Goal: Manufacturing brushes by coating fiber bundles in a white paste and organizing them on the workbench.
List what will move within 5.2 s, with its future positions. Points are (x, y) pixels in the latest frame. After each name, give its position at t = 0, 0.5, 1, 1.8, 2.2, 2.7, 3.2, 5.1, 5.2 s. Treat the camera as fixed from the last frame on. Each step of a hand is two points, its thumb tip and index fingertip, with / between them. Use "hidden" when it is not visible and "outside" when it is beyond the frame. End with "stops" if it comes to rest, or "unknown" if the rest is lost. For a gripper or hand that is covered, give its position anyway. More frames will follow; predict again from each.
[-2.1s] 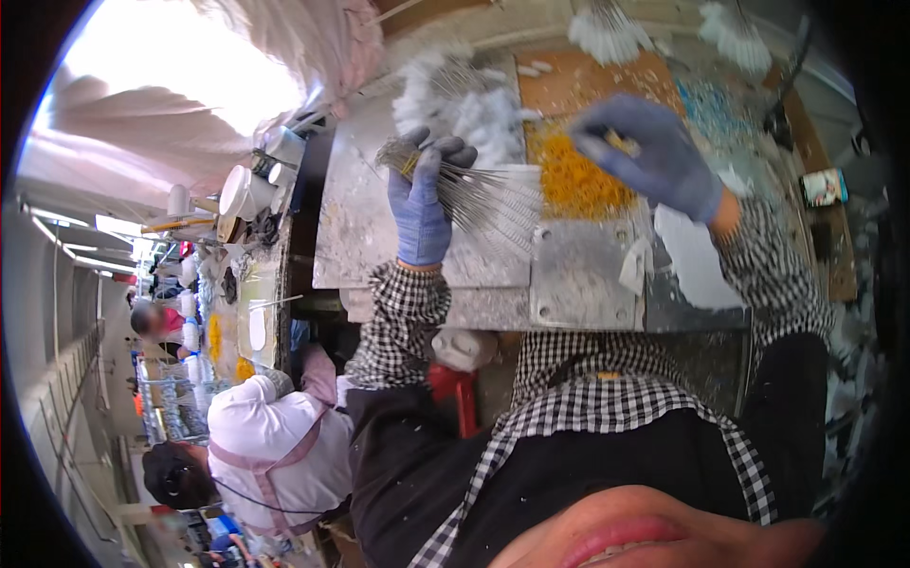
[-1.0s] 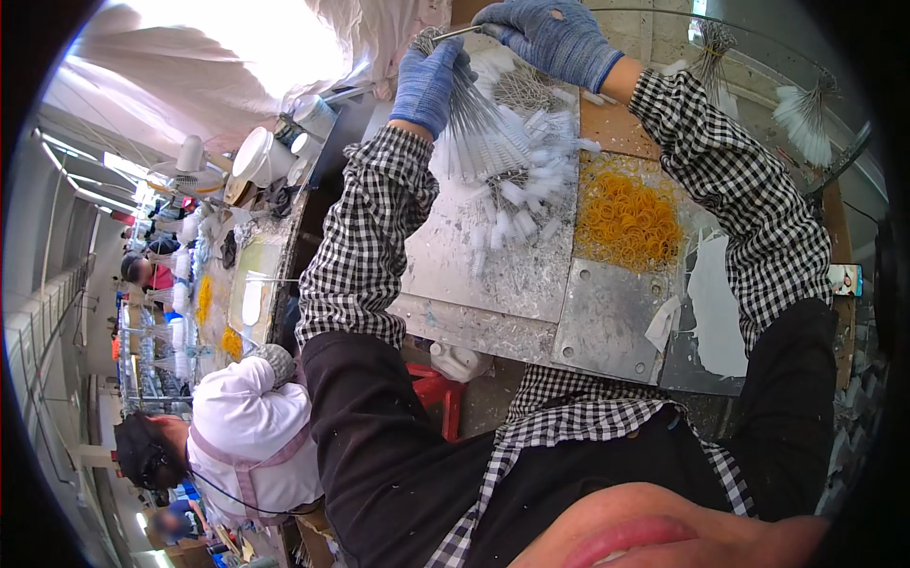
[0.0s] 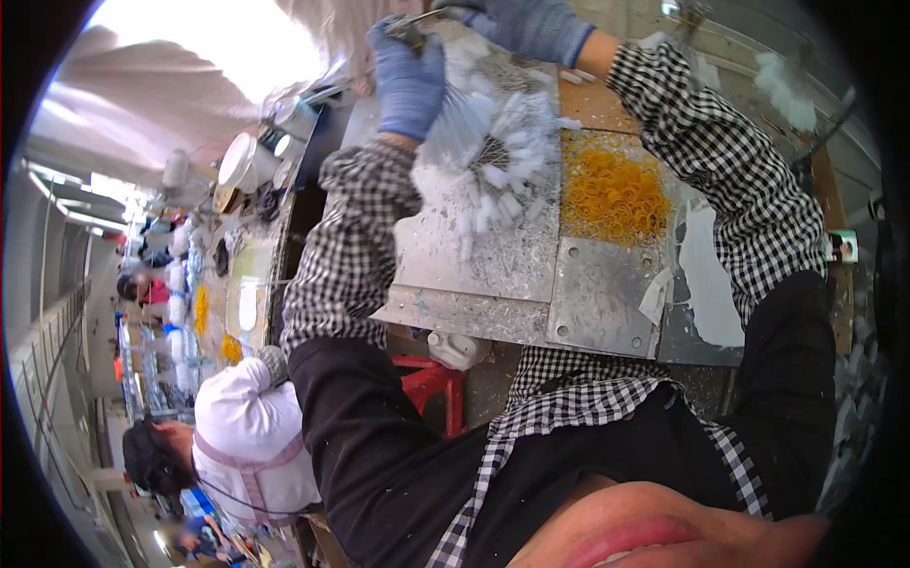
banded bundle of white wire brushes: (449, 108) (482, 78) (560, 57) (584, 52) (633, 51) (635, 45) (650, 51) hidden hidden
banded bundle of white wire brushes: (694, 48) (694, 48) (694, 48) (688, 59) (744, 70) (741, 66) (737, 76) hidden hidden
banded bundle of white wire brushes: (786, 85) (786, 85) (793, 86) (803, 94) (809, 99) (809, 99) hidden hidden hidden
left hand: (434, 42)/(407, 30) (467, 14)/(464, 10) outside outside (640, 7)/outside (640, 9)/outside (643, 221)/(648, 189) (477, 198)/(491, 158) (477, 206)/(496, 164)
right hand: (448, 16)/(449, 10) outside (781, 29)/(781, 23) (667, 4)/outside (727, 22)/(726, 7) (735, 32)/outside (742, 134)/(737, 100) (558, 121)/(545, 113) (559, 123)/(547, 115)

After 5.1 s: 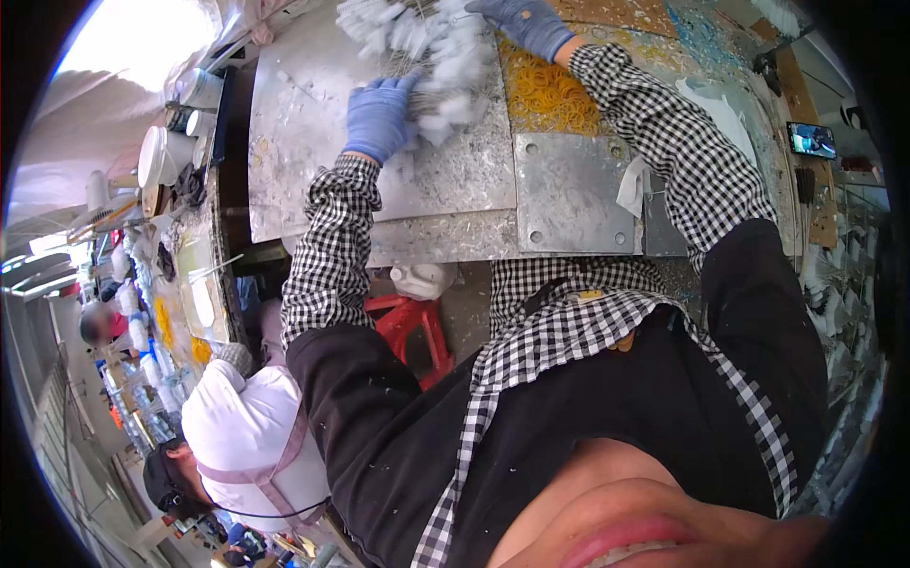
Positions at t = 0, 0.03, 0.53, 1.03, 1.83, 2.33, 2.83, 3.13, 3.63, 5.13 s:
bunch of white-bristled wire brushes: (434, 97) (434, 103) (423, 94) (424, 117) (327, 117) (516, 153) (510, 178) (332, 146) (393, 166) (419, 272)
left hand: (407, 113)/(415, 67) (408, 121)/(422, 71) (410, 122)/(413, 87) (406, 124)/(405, 101) (311, 83)/(307, 64) (545, 136)/(476, 92) (517, 149)/(516, 139) (351, 126)/(333, 132) (397, 138)/(395, 126) (419, 246)/(420, 230)
right hand: (487, 16)/(471, 11) (489, 18)/(474, 13) (442, 144)/(422, 134) (461, 177)/(451, 171) (431, 117)/(418, 87) (531, 199)/(525, 133) (537, 231)/(512, 157) (431, 138)/(437, 105) (408, 141)/(415, 129) (373, 95)/(357, 81)

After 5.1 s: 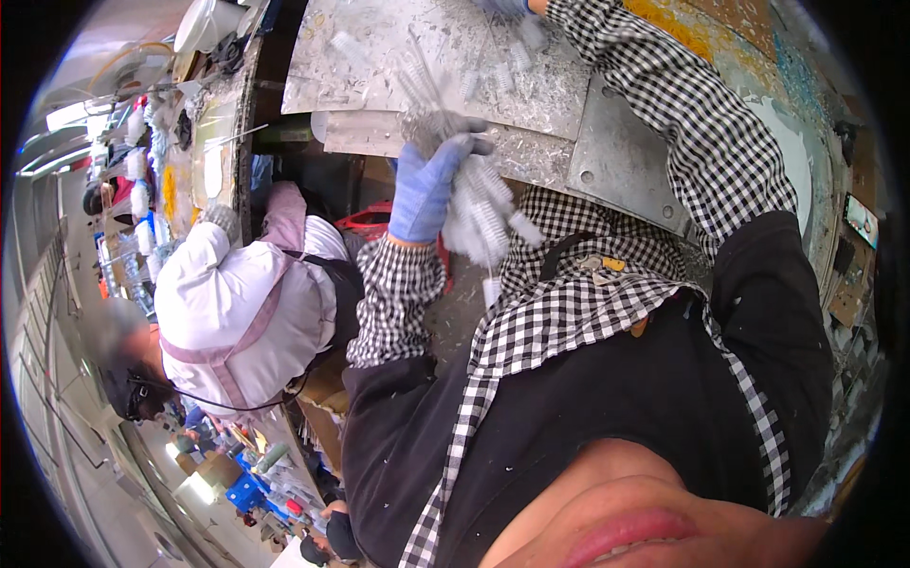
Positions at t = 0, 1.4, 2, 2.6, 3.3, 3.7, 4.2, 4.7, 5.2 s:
bunch of white-bristled wire brushes: (458, 170) hidden (545, 136) (591, 235) (559, 179) (596, 227) (608, 246) (606, 231) (616, 242)
left hand: (467, 141)/(472, 127) (593, 143)/(599, 124) (542, 93)/(535, 56) (604, 198)/(622, 157) (527, 131)/(530, 105) (608, 183)/(625, 169) (640, 226)/(645, 202) (635, 198)/(638, 174) (644, 228)/(648, 209)
right hand: outside (641, 139)/(623, 99) (630, 265)/(627, 244) (637, 239)/(624, 236) (644, 213)/(649, 189) (701, 146)/(700, 136) (691, 103)/(684, 97) (670, 218)/(668, 191) (698, 96)/(690, 87)

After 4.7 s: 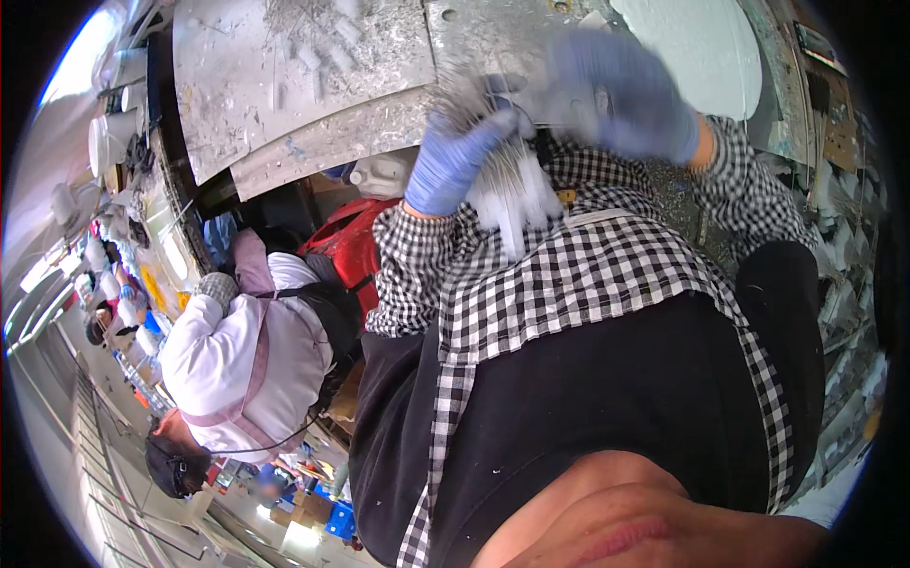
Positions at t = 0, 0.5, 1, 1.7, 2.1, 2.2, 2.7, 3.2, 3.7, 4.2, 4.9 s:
bunch of white-bristled wire brushes: (498, 163) (517, 169) (450, 120) (411, 91) (484, 49) (550, 33) (537, 42) (525, 51) (514, 59) hidden hidden
left hand: (512, 114)/(513, 84) (542, 140)/(542, 116) (408, 74)/(416, 67) (371, 54)/(352, 36) (502, 14)/outside (561, 31)/outside (552, 74)/(543, 40) (488, 71)/(469, 37) outside (531, 25)/outside outside
right hand: (552, 119)/(533, 89) outside (531, 114)/(516, 98) (618, 85)/(614, 63) (680, 11)/outside (604, 18)/outside (474, 108)/(412, 40) (469, 126)/outside (479, 96)/(474, 63) (470, 59)/(484, 47) (458, 42)/(469, 35)

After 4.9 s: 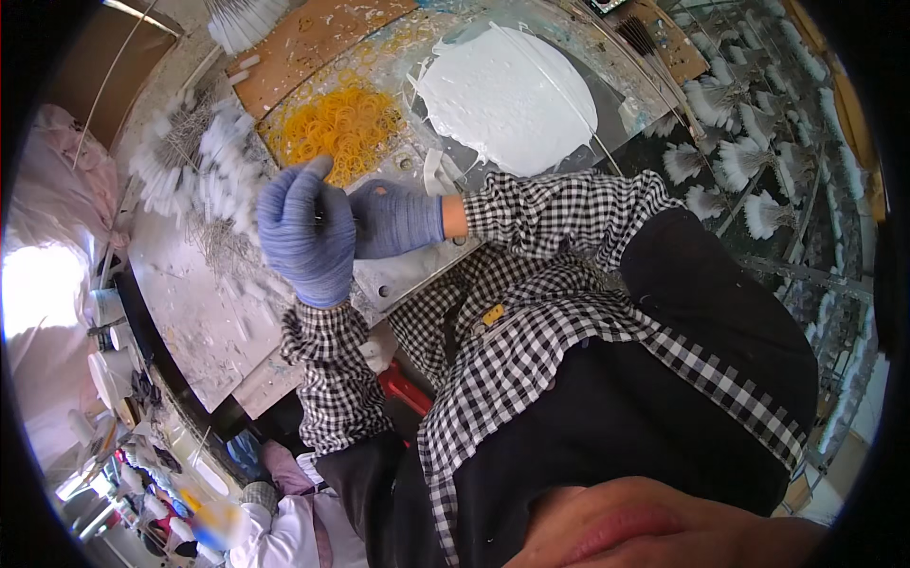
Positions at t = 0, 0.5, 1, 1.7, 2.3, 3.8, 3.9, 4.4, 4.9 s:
bunch of white-bristled wire brushes: hidden hidden hidden hidden hidden hidden hidden (514, 78) (272, 235)
left hand: (330, 194)/(331, 172) (335, 208)/(334, 191) (337, 220)/(337, 199) (374, 214)/(373, 187) (497, 62)/(514, 47) (528, 63)/(548, 48) (532, 58)/(553, 41) (543, 71)/(501, 12) (347, 222)/(349, 215)
right hand: (343, 244)/(350, 231) (344, 254)/(346, 240) (345, 254)/(350, 239) (368, 248)/(365, 241) (460, 104)/(457, 91) (482, 102)/(481, 73) (482, 95)/(481, 63) (463, 107)/(455, 74) (379, 171)/(363, 154)

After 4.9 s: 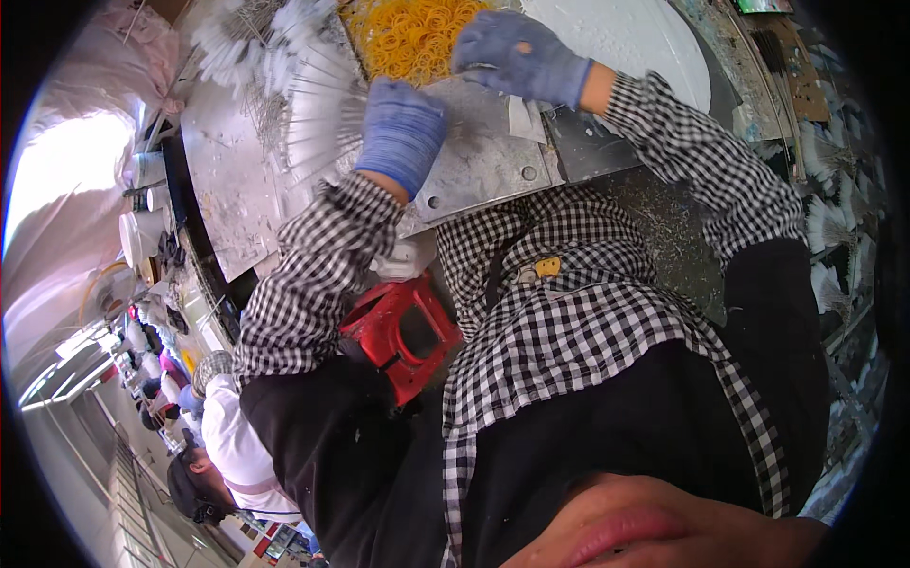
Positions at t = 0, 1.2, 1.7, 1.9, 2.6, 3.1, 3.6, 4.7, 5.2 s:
bunch of white-bristled wire brushes: (338, 116) (393, 124) (446, 106) (436, 116) (457, 122) (437, 118) (459, 130) (444, 128) (420, 129)
yellow rubber band: hidden outside (467, 1) (441, 44) (351, 89) hidden hidden hidden hidden
left hand: (426, 121)/(429, 115) (407, 58)/(409, 56) (478, 68)/(453, 40) (463, 67)/(448, 51) (420, 84)/(451, 76) (490, 133)/(481, 108) (473, 130)/(468, 103) (389, 145)/(412, 114) (384, 139)/(405, 114)
right hand: (474, 78)/(461, 56) (437, 18)/(405, 4) outside (446, 64)/(410, 11) outside (600, 50)/(569, 50) (593, 61)/(564, 54) (531, 100)/(538, 86) (611, 182)/(606, 175)

